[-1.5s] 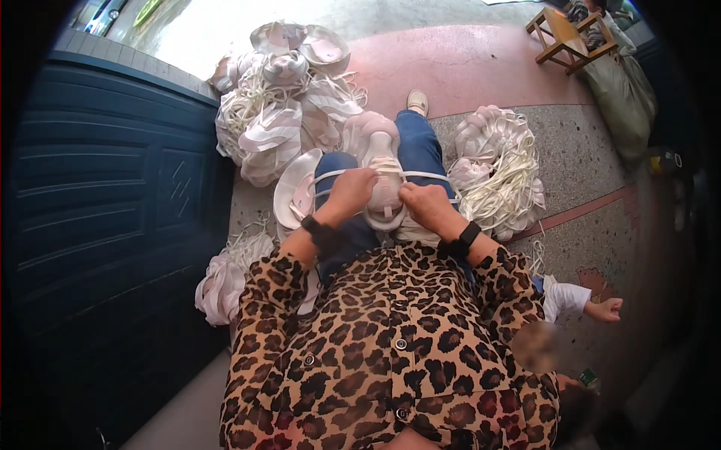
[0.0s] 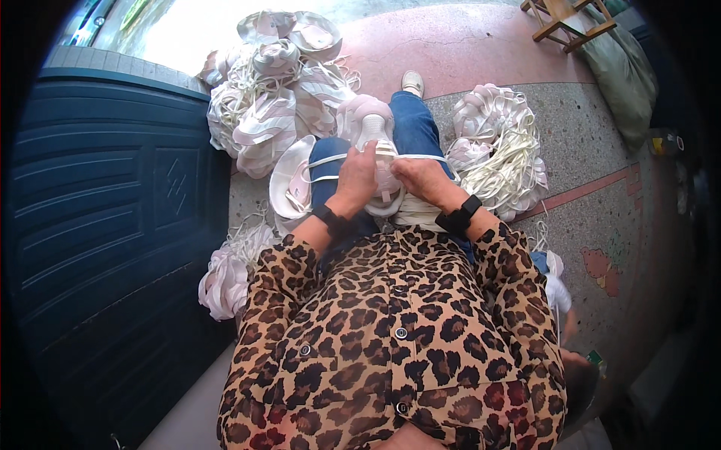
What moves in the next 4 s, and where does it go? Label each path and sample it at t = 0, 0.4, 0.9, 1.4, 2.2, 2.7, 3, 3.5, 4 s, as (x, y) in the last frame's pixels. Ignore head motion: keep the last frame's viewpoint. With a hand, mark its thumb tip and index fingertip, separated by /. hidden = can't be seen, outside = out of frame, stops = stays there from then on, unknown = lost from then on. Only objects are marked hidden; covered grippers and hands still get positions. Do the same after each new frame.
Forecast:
white flat shoelace: (386, 155) (390, 154) (381, 155) (374, 147) (377, 147) (375, 146) (376, 151) (379, 159) (382, 159)
left hand: (375, 167)/(375, 144) (383, 166)/(372, 139) (380, 161)/(370, 143) (378, 157)/(371, 140) (281, 1)/(290, 2) (302, 87)/(304, 79) (364, 163)/(365, 151) (285, 177)/(287, 171) (275, 177)/(278, 170)
right hand: (397, 175)/(398, 171) (399, 173)/(401, 172) (389, 164)/(389, 158) (387, 156)/(385, 153) (399, 162)/(398, 162) (388, 158)/(390, 160) (387, 152)/(383, 146) (392, 136)/(392, 138) (564, 105)/(567, 105)

